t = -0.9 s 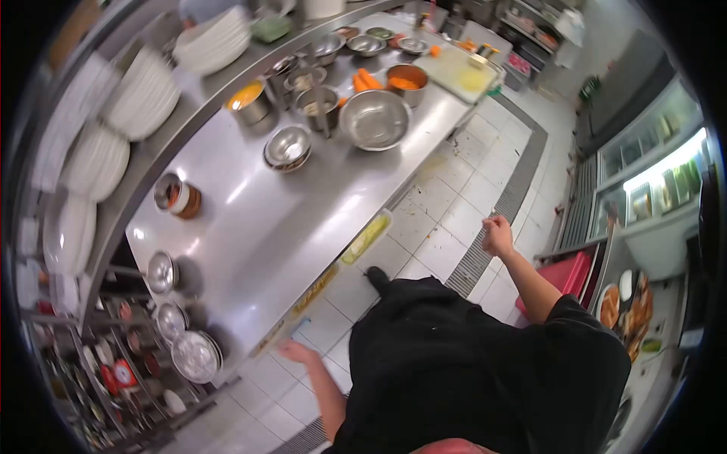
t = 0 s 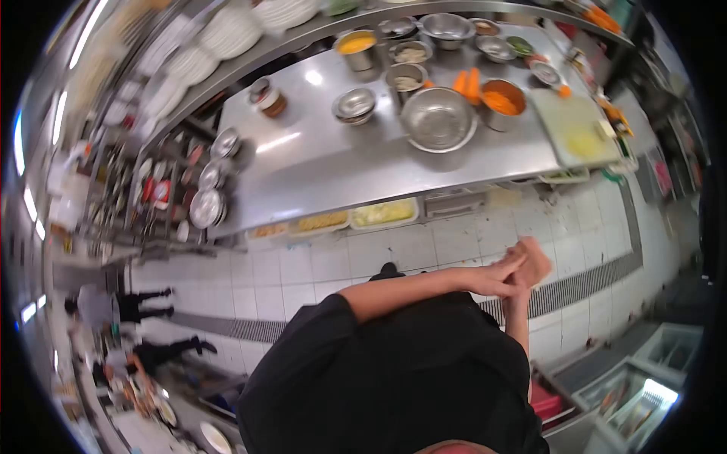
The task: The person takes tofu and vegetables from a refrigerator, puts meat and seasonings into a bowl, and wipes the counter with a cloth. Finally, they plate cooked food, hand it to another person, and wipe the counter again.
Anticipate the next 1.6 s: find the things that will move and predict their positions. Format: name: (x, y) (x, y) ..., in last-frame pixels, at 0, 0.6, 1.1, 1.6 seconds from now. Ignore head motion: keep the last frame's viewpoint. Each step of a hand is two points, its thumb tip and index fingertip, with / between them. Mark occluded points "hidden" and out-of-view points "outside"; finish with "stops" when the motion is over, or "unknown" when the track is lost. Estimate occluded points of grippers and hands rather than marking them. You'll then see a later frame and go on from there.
pink cloth: (532, 260) (477, 186) (367, 166) (359, 173)
left hand: (516, 287)/(521, 260) (298, 195)/(293, 187) (235, 158)/(223, 151) (234, 158)/(227, 162)
right hand: (520, 262)/(518, 247) (475, 200)/(465, 189) (358, 185)/(355, 170) (368, 174)/(360, 166)

